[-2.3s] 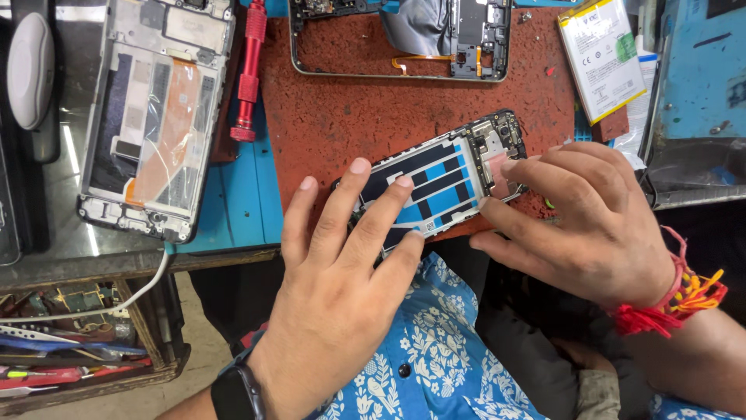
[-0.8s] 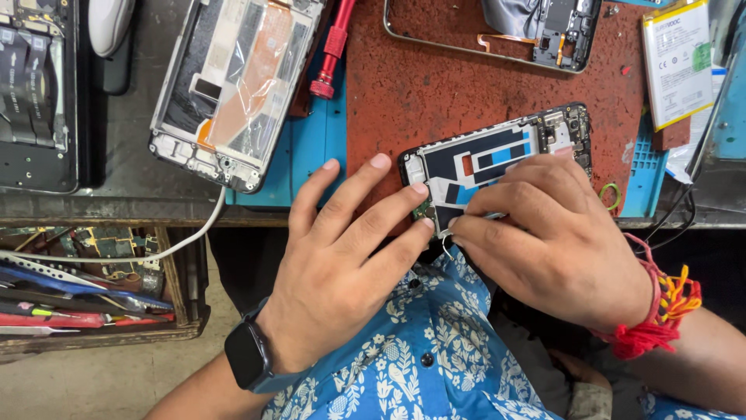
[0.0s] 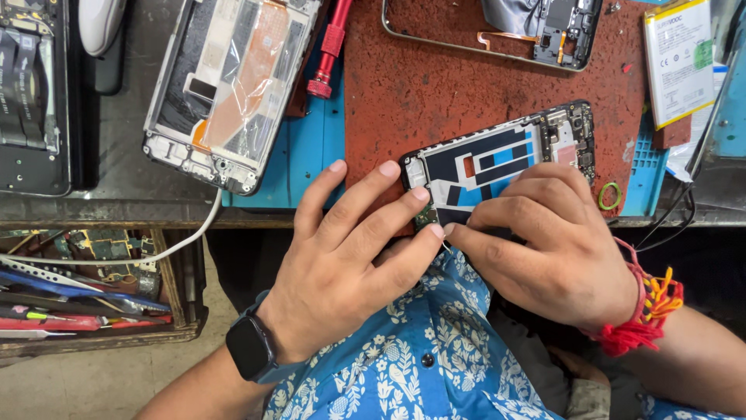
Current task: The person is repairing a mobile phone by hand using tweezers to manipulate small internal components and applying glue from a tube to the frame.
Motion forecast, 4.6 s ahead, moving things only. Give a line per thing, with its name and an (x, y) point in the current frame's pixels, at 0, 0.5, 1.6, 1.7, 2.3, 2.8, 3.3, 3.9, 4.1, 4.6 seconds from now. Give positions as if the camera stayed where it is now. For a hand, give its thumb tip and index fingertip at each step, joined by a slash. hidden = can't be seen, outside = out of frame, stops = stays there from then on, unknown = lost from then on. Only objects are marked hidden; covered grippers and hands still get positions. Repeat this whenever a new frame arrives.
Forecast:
opened phone chassis with circuit board and blue battery bay: (499, 167) (499, 168) (501, 166) (502, 165) (514, 167) (517, 170) (520, 170) (517, 170) (516, 167) (512, 167)
metal tweezers: hidden hidden hidden hidden hidden hidden hidden (686, 270) (536, 328) (515, 317)
left hand: (414, 255)/(437, 233) (414, 254)/(428, 249) (407, 246)/(430, 220) (410, 240)/(431, 215) (435, 232)/(451, 206) (439, 229)/(449, 208) (443, 226)/(452, 206) (440, 228)/(450, 205) stops
right hand: (475, 248)/(455, 236) (472, 249)/(450, 233) (473, 241)/(448, 231) (474, 243)/(448, 231) (566, 228)/(582, 212) outside (731, 128)/outside (626, 275)/(682, 267) (491, 294)/(533, 298) (471, 287)/(507, 295)

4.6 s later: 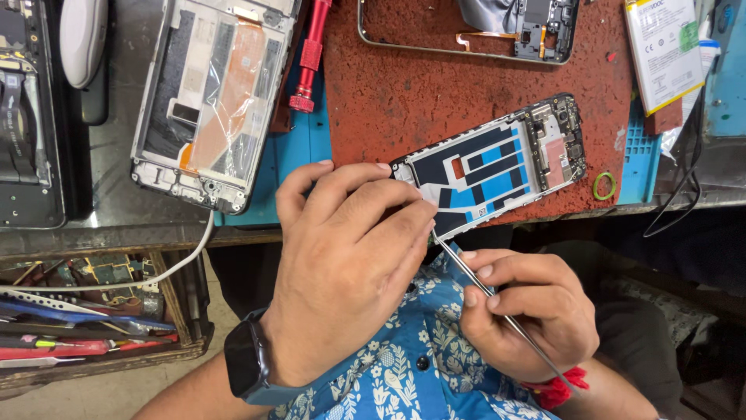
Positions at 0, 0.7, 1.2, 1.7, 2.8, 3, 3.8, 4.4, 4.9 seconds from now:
opened phone chassis with circuit board and blue battery bay: (488, 167) (488, 167) (485, 168) (486, 167) (474, 169) (472, 168) (469, 172) (466, 164) (466, 166)
metal tweezers: (507, 315) (503, 319) (498, 336) (495, 326) (496, 273) (495, 270) (589, 241) (526, 279) (516, 286)
left hand: (424, 235)/(429, 212) (424, 236)/(429, 214) (432, 229)/(426, 215) (429, 231)/(425, 201) (420, 229)/(362, 144) (418, 227)/(359, 145) (422, 231)/(389, 159) (421, 227)/(387, 183) (421, 233)/(389, 182)
right hand: (463, 287)/(497, 293) (461, 284)/(494, 297) (451, 296)/(476, 307) (470, 261)/(446, 254) (469, 222)/(418, 200) (468, 218)/(417, 200) (693, 185)/(602, 247) (470, 256)/(500, 249) (462, 255)/(487, 259)

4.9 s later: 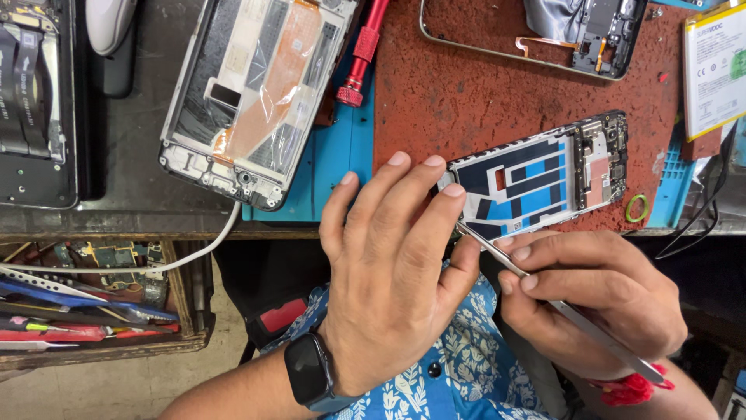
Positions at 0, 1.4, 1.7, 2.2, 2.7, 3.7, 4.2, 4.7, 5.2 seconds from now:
metal tweezers: (562, 306) (523, 271) (521, 271) (517, 265) (511, 269) (534, 278) (557, 290) (552, 286) (555, 283)
left hand: (464, 240)/(452, 186) (442, 241)/(458, 213) (442, 240)/(456, 217) (448, 245)/(456, 214) (445, 242)/(456, 214) (446, 277)/(450, 243) (428, 275)/(452, 236) (428, 274)/(449, 234) (426, 272)/(447, 232)
right hand: (502, 266)/(534, 275) (498, 252)/(474, 241) (497, 255)/(472, 241) (488, 256)/(466, 235) (481, 255)/(467, 237) (492, 251)/(494, 260) (497, 264)/(532, 269) (493, 258)/(527, 264) (500, 256)/(533, 261)

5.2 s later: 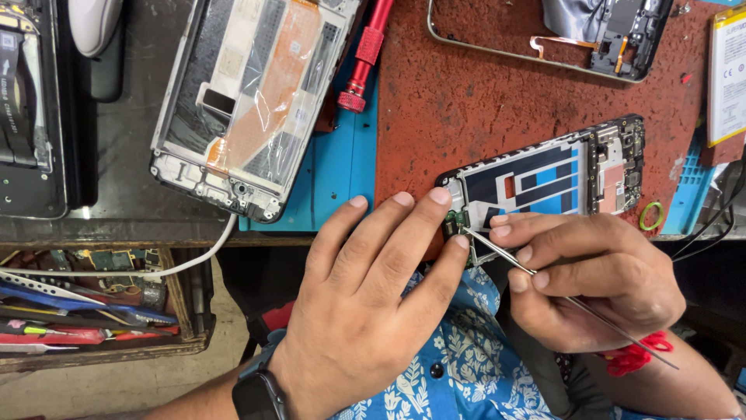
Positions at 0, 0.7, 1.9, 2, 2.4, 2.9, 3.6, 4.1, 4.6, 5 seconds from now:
metal tweezers: (568, 296) (564, 297) (567, 291) (567, 292) (567, 292) (576, 289) (571, 291) (569, 291) (562, 288) (533, 247)
right hand: (510, 265)/(546, 273) (502, 266)/(542, 272) (508, 261)/(542, 268) (509, 263)/(542, 268) (509, 262)/(541, 267) (514, 259)/(549, 265) (514, 258)/(544, 268) (513, 260)/(541, 265) (517, 259)/(536, 259) (484, 238)/(469, 224)

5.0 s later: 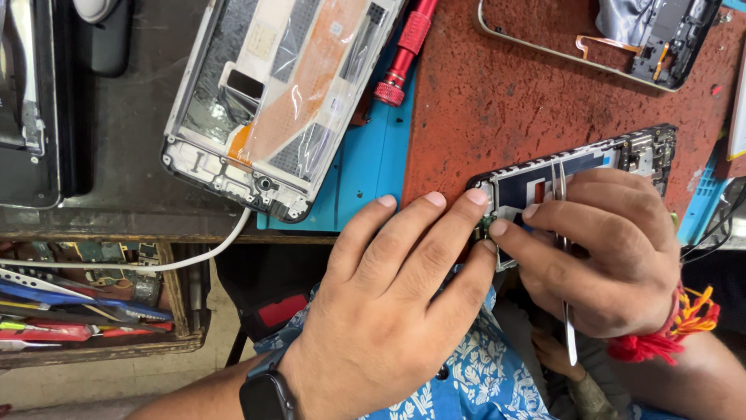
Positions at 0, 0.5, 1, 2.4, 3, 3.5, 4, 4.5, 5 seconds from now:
metal tweezers: (565, 259) (559, 256) (564, 256) (617, 284) (618, 280) (626, 294) (634, 314) (637, 308) (635, 300)
right hand: (508, 245)/(499, 231) (520, 244)/(503, 232) (516, 246)/(503, 235) (544, 263)/(579, 267) (543, 258)/(581, 263) (551, 274)/(592, 280) (561, 287)/(595, 293) (566, 295)/(586, 300) (569, 292)/(583, 295)

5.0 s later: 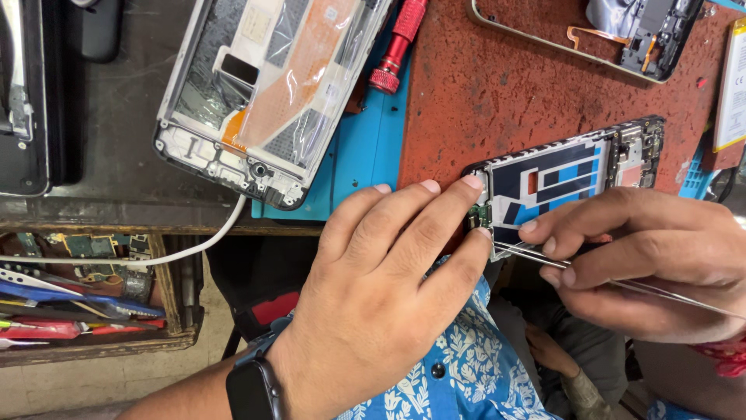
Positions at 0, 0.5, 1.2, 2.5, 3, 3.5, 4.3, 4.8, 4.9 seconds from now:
metal tweezers: (624, 283) (625, 269) (629, 321) (538, 289) (540, 289) (557, 283) (572, 242) stops
right hand: (560, 279)/(573, 280) (558, 272)/(581, 269) (528, 286)/(554, 251) (494, 254)/(510, 251) (494, 258)/(512, 254) (504, 250)/(496, 222) (508, 250)/(501, 221) stops

